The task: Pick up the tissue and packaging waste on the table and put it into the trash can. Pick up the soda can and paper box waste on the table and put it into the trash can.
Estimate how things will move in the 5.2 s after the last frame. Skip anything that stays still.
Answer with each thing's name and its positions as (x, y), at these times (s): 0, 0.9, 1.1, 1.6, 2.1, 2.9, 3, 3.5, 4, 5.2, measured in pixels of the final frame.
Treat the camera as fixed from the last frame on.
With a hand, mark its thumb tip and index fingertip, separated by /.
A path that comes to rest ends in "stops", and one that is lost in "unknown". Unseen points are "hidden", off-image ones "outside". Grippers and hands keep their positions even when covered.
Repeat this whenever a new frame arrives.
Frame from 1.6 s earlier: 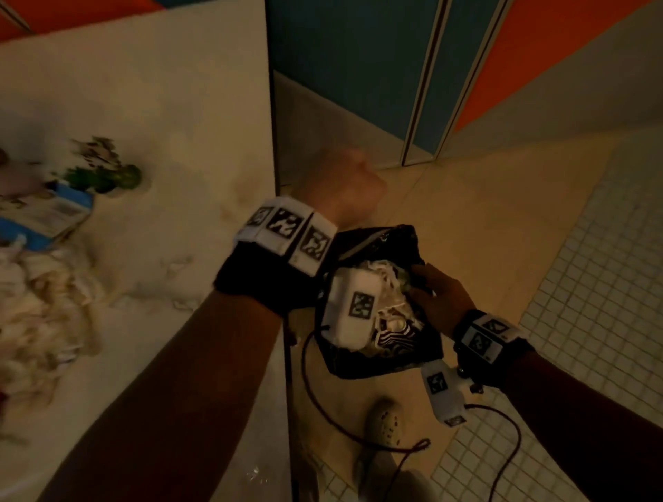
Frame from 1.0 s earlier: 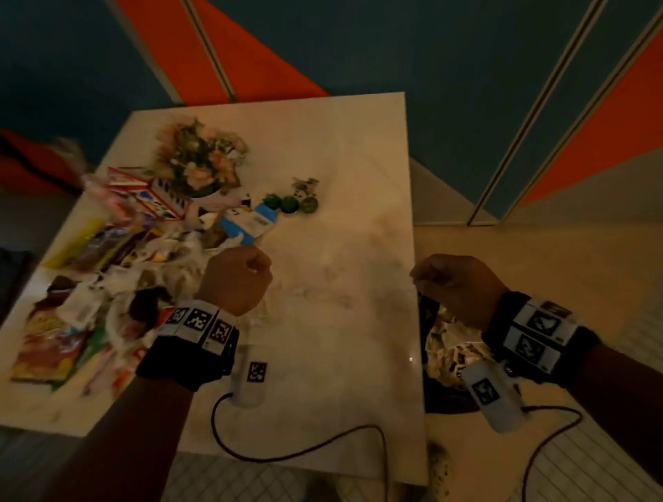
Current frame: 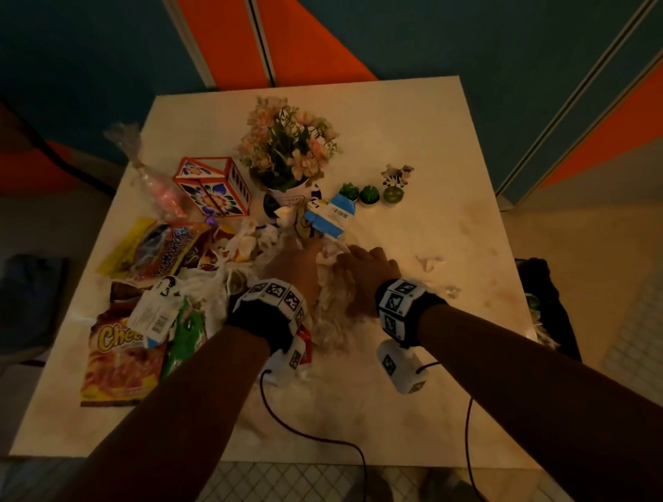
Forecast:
crushed white paper cup with tissue: (295, 254) (285, 238) (295, 237) (316, 218) (492, 190) (572, 319) (536, 323) (513, 300) (537, 292) hidden
bunch of shredded white tissue: (334, 271) (384, 223) (387, 226) (406, 236) (553, 260) (604, 345) (583, 342) (568, 336) (554, 330) hidden
left hand: (317, 278)/(319, 240) (295, 237)/(281, 226) (304, 224)/(293, 223) (320, 200)/(300, 234) (517, 166)/(480, 189) (576, 303)/(559, 303) (542, 310)/(516, 302) (520, 327)/(504, 310) (552, 315)/(531, 285) (227, 298)/(222, 257)
right hand: (350, 314)/(340, 255) (391, 248)/(399, 226) (400, 245)/(409, 222) (424, 215)/(408, 209) (583, 237)/(571, 242) (605, 336)/(599, 343) (583, 335)/(575, 343) (530, 345)/(523, 335) (556, 339)/(551, 312) (384, 295)/(369, 242)

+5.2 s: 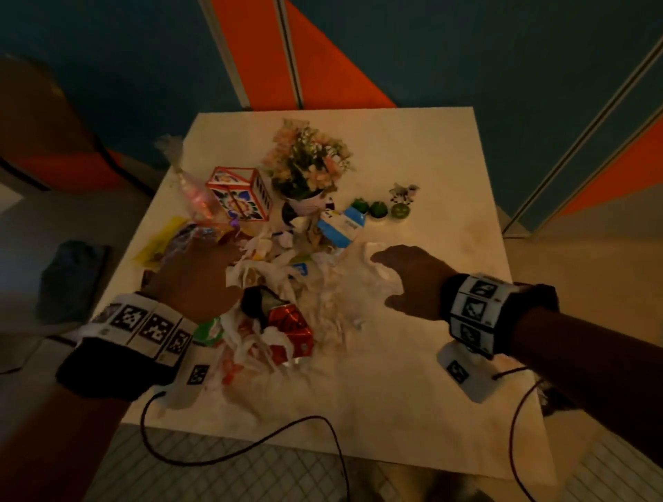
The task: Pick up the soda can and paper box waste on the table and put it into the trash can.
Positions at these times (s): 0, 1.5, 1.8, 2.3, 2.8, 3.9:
crushed red soda can: (290, 331) (301, 320) (319, 305) (328, 295) (365, 287) (576, 317)
dark brown wrapper with tissue: (256, 301) (248, 296) (249, 275) (212, 248) (244, 280) (492, 161)
left hand: (242, 286)/(241, 252) (234, 287)/(226, 286) (243, 263)/(233, 262) (209, 246)/(223, 237) (248, 286)/(233, 274) (485, 189)/(505, 167)
right hand: (381, 298)/(372, 250) (314, 312)/(316, 287) (323, 300)/(323, 270) (329, 288)/(332, 261) (366, 282)/(369, 260) (545, 309)/(560, 284)

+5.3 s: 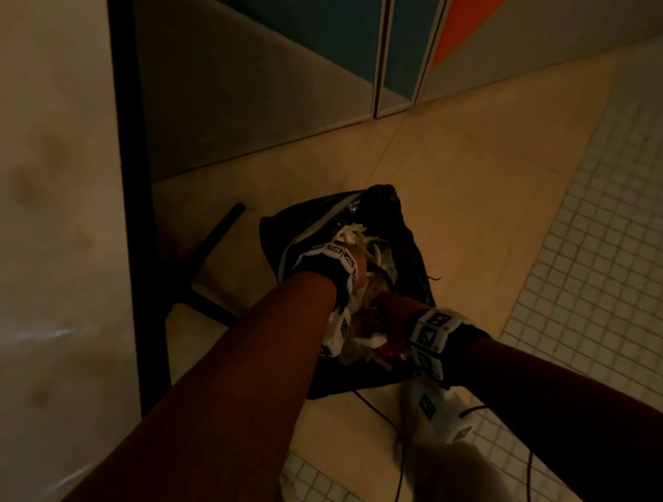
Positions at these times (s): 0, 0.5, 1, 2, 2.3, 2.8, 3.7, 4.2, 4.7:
crushed red soda can: (388, 347) (387, 338) (385, 328) stops

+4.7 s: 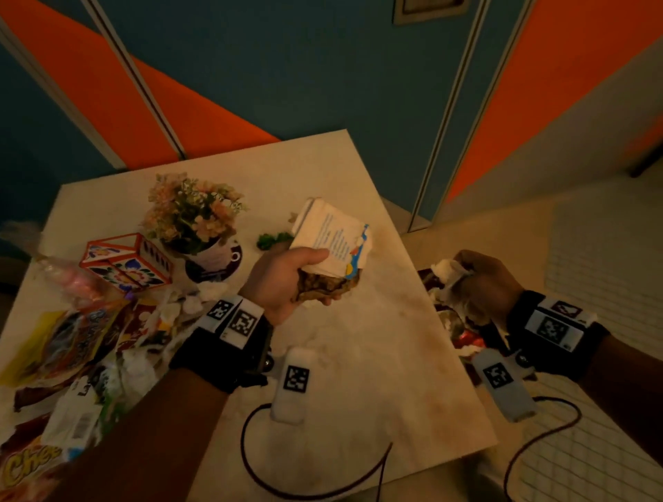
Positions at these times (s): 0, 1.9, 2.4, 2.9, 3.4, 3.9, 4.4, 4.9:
blue and white paper carton: (331, 241) hidden (448, 314) stops
crumpled tissue and paper scraps: (452, 282) hidden (460, 343) stops
crumpled white paper wad: hidden hidden (212, 353) (212, 353) (212, 353) (212, 353) (233, 358) (197, 329)
small white tissue strip: hidden hidden hidden hidden (245, 324) (245, 324) (263, 328) (288, 328)

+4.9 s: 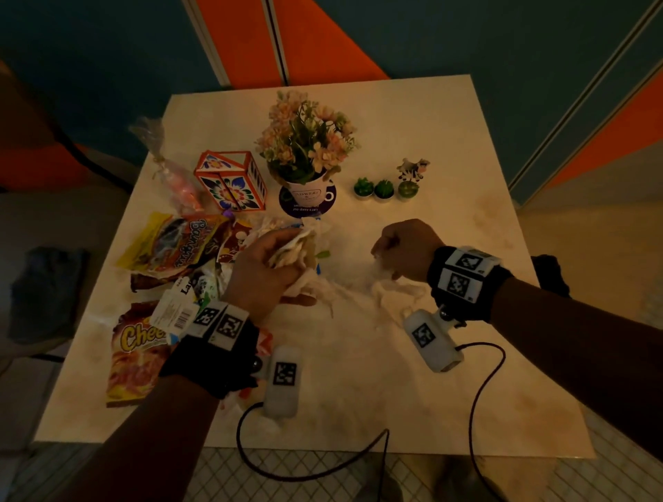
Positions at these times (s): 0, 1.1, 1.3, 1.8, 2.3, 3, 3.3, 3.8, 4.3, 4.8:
crumpled white paper wad: (297, 259) (612, 168) (638, 240) (548, 280) (506, 298) (604, 312) hidden hidden hidden hidden
small white tissue strip: (385, 279) outside (628, 327) (560, 332) (531, 343) hidden hidden hidden hidden hidden
blue-labelled wrapper with tissue: (304, 269) (304, 269) (304, 269) (304, 269) (304, 269) (304, 269) (304, 269) (304, 269) (307, 256) (307, 252)
small white tissue scraps: (394, 236) (394, 236) (394, 236) (394, 236) (394, 236) (394, 236) (394, 236) (394, 236) (413, 304) hidden
left hand: (305, 267)/(307, 229) (615, 174)/(638, 124) (651, 233)/outside unknown
right hand: (386, 256)/(381, 261) outside outside (575, 338)/(563, 335) (540, 338)/(531, 331) (627, 283)/(619, 271) (516, 284)/(507, 253) (429, 302)/(431, 255) (409, 334)/(403, 298) (397, 295)/(393, 294)

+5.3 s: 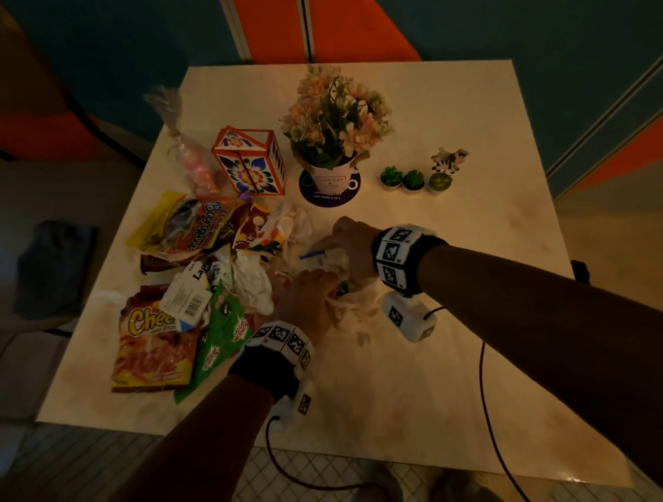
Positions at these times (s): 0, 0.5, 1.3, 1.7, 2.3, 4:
blue-labelled wrapper with tissue: (329, 271) (330, 273) (331, 278) (331, 271) (331, 275) (380, 212)
small white tissue scraps: hidden hidden (413, 289) (458, 280) (398, 286) (623, 303)
left hand: (332, 298)/(333, 290) (320, 289)/(321, 284) (359, 304)/(350, 268) (360, 331)/(349, 291) (332, 296)/(336, 290) (409, 218)/(419, 213)
right hand: (339, 277)/(316, 250) (338, 344)/(338, 266) (439, 288)/(437, 283) (454, 284)/(452, 285) (376, 351)/(372, 286) (593, 313)/(601, 315)

